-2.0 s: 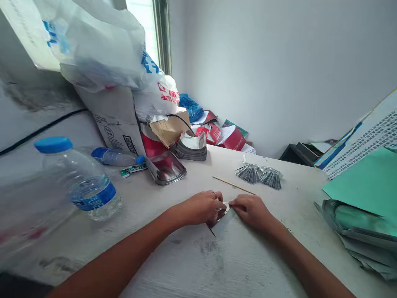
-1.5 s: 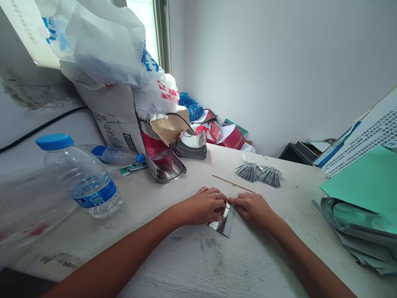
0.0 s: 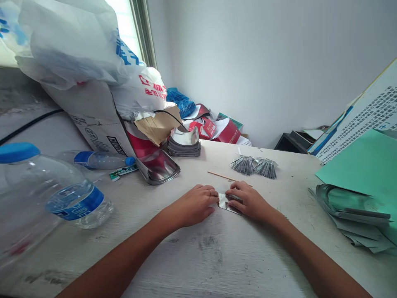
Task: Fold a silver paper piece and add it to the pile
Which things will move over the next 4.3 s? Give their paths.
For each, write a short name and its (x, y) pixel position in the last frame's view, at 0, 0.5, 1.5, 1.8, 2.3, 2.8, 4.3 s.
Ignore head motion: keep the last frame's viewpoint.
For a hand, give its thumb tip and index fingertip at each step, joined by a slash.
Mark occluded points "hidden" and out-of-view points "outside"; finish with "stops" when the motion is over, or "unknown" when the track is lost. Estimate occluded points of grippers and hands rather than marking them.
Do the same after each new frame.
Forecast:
left hand: (213, 210)/(220, 207) (211, 214)/(221, 207) (210, 223)/(224, 211) (216, 229)/(223, 214) (216, 215)/(221, 212) (211, 205)/(216, 205) (216, 200)/(212, 204)
right hand: (229, 202)/(225, 197) (229, 203)/(225, 196) (227, 203)/(219, 200) (228, 203)/(219, 200) (231, 212)/(221, 201) (234, 210)/(227, 209) (226, 202)/(225, 201)

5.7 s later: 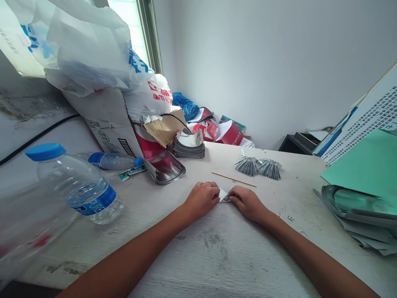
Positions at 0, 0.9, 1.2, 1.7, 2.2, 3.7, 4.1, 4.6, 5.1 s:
left hand: (218, 198)/(217, 201) (223, 198)/(218, 202) (221, 199)/(218, 203) (223, 198)/(218, 201) (224, 199)/(221, 201) (223, 198)/(227, 198) stops

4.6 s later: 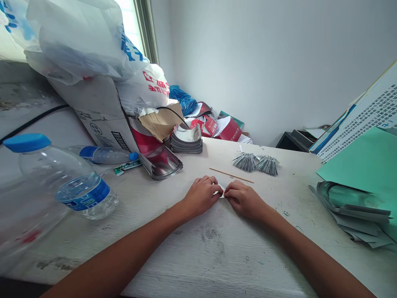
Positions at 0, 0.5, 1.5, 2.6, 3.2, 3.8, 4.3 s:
right hand: (229, 197)/(224, 200) (230, 198)/(228, 203) (230, 198)/(226, 202) (231, 198)/(228, 203) (238, 202)/(234, 208) (258, 204)/(240, 208) (246, 199)/(228, 198)

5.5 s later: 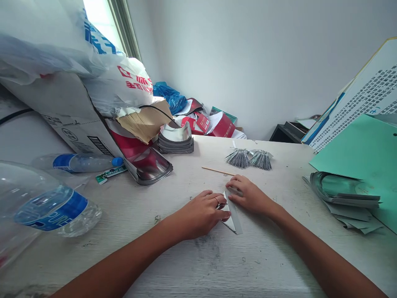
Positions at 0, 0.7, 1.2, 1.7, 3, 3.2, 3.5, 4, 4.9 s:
silver paper piece: (231, 214) (233, 221) (233, 219) (235, 225) (232, 223) stops
left hand: (222, 216)/(228, 219) (223, 222)/(229, 228) (222, 220)/(228, 226) (224, 225)/(229, 230) (223, 225)/(227, 228) (223, 224)/(228, 227) (222, 225)/(228, 228) (223, 226)/(228, 229) (225, 227)/(228, 229)
right hand: (231, 196)/(226, 189) (235, 198)/(232, 198) (232, 197)/(227, 194) (232, 199)/(231, 200) (230, 199)/(224, 197) (231, 197)/(226, 195) (231, 199)/(226, 197) (230, 200)/(227, 202) (244, 202)/(230, 203)

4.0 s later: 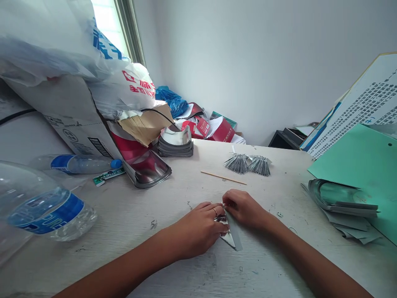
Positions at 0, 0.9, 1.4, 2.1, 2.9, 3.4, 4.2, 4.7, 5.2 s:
silver paper piece: (230, 229) (231, 229) (232, 228) (233, 232) (229, 229) (222, 211) (219, 204) (219, 211) (219, 210)
left hand: (222, 233)/(226, 236) (223, 234)/(226, 237) (222, 237)/(225, 238) (224, 242)/(224, 242) (223, 240)/(224, 235) (215, 220)/(216, 217) stops
right hand: (228, 206)/(226, 208) (243, 209)/(229, 209) (235, 200)/(231, 198) (224, 199)/(224, 199) (231, 207)/(229, 204) (231, 228)/(223, 213) (231, 215)/(221, 215) (227, 222)/(223, 226) (227, 226)/(224, 231)

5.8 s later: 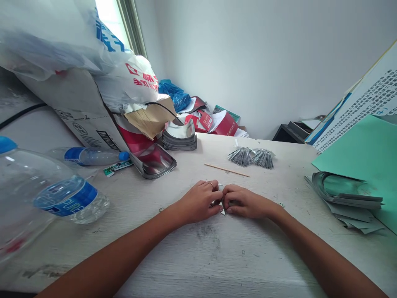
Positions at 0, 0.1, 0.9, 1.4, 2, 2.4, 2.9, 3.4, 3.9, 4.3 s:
right hand: (228, 210)/(227, 213) (227, 209)/(227, 212) (227, 209)/(226, 210) (227, 209)/(229, 207) (230, 208)/(233, 206) (231, 208)/(236, 205) (229, 208)/(237, 205) (229, 213)/(238, 208) (229, 205)/(235, 202) (231, 192)/(221, 187)

